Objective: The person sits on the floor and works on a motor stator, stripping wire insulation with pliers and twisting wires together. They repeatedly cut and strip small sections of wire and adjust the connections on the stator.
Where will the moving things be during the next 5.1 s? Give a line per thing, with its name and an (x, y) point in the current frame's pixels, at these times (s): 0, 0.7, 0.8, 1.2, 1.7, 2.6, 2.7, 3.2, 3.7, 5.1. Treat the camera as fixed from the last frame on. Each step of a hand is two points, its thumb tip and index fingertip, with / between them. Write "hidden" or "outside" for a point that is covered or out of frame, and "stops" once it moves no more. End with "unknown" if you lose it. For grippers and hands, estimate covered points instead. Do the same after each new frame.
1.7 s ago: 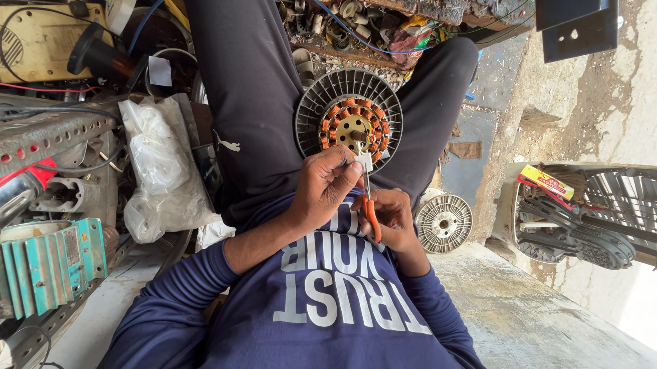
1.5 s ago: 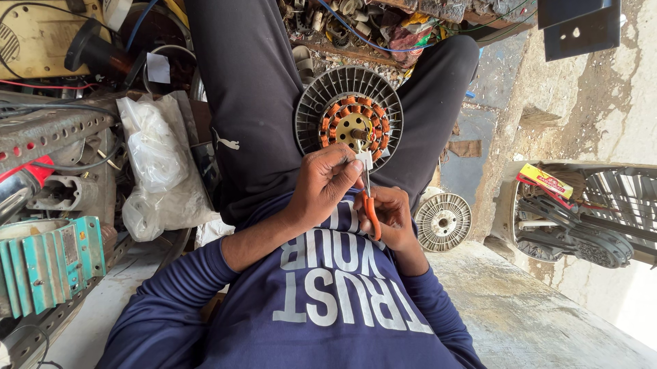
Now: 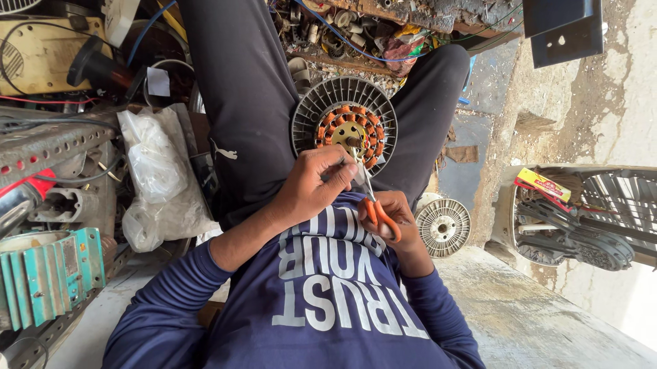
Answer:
orange-handled scissors: (374, 203) (378, 202) (379, 200) (370, 203) (353, 189) (402, 164) (402, 163) (386, 151) (384, 134) (387, 138)
small white insulation piece: (358, 172) (362, 177) (364, 178) (361, 176) (340, 162) (316, 151) (315, 156) (327, 170) (335, 168) (342, 170)
left hand: (355, 169)/(353, 174) (358, 175)/(355, 183) (360, 175)/(358, 184) (359, 174)/(356, 177) (337, 162)/(341, 169) (318, 146)/(317, 155) (317, 151)/(316, 160) (326, 171)/(322, 176) (337, 163)/(331, 159) (340, 182)/(341, 167)
right hand: (383, 228)/(363, 216) (395, 227)/(364, 214) (395, 226)/(365, 214) (374, 230)/(354, 208) (364, 218)/(339, 196) (399, 172)/(408, 164) (396, 173)/(404, 168) (382, 171)/(382, 166) (383, 154)/(385, 139) (396, 162)/(399, 143)

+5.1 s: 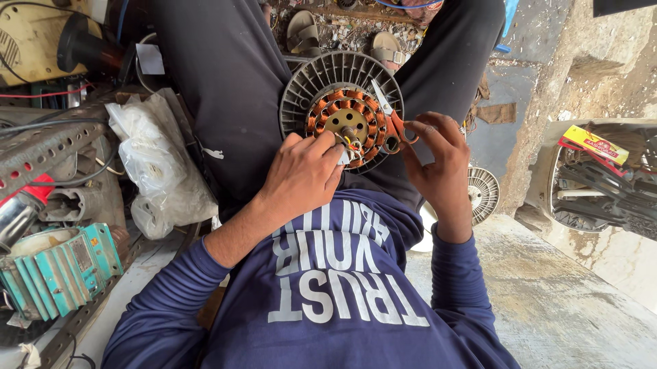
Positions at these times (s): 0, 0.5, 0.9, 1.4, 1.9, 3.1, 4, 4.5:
orange-handled scissors: (392, 118) (391, 113) (391, 113) (391, 113) (391, 113) (416, 113) (394, 143) (397, 143)
left hand: (339, 168)/(340, 151) (342, 163)/(340, 145) (337, 148)/(333, 155) (342, 159)/(333, 144) (344, 155)/(336, 146) (341, 147)/(341, 142) stops
right hand: (403, 143)/(407, 123) (399, 148)/(403, 132) (392, 148)/(396, 130) (367, 154)/(368, 137) (362, 155)/(360, 139) (423, 139)/(430, 119) (417, 145)/(407, 130) (415, 142)/(409, 126)

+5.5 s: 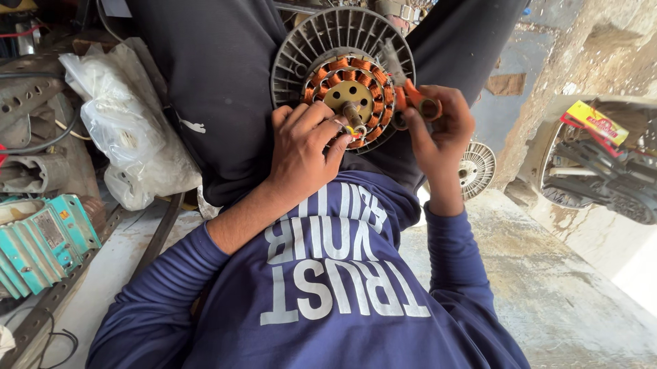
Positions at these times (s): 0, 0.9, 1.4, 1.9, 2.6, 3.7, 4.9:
left hand: (347, 138)/(344, 127) (348, 139)/(346, 126) (350, 139)/(345, 125) (348, 139)/(347, 127) (347, 129)/(339, 115) (349, 129)/(346, 118) (350, 130)/(358, 108)
right hand: (413, 106)/(425, 91) (362, 140)/(366, 130) (359, 139)/(368, 135) (356, 140)/(364, 138) (356, 139)/(367, 142) (391, 143)/(394, 135) (377, 143)/(385, 136)

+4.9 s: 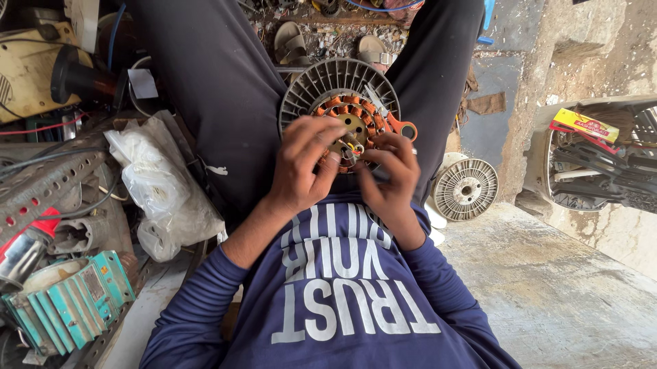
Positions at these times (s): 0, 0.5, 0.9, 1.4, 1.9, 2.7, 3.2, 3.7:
copper-wound motor stator with lead wires: (349, 131) (363, 162) (366, 176) (372, 185) (409, 200) (410, 172) (361, 149) (355, 147)
left hand: (337, 154)/(340, 136) (384, 189)/(379, 165) (392, 244)/(391, 212) (355, 201)/(355, 190) (365, 176)/(401, 183) (368, 146)/(414, 154) (337, 199)/(329, 168) (345, 139)/(349, 122)
right hand: (363, 162)/(367, 155) (377, 175)/(386, 160) (371, 191)/(379, 192) (385, 209)/(384, 202) (407, 215)/(412, 213) (402, 182)/(405, 185) (357, 143)/(355, 137) (359, 139)/(357, 130)

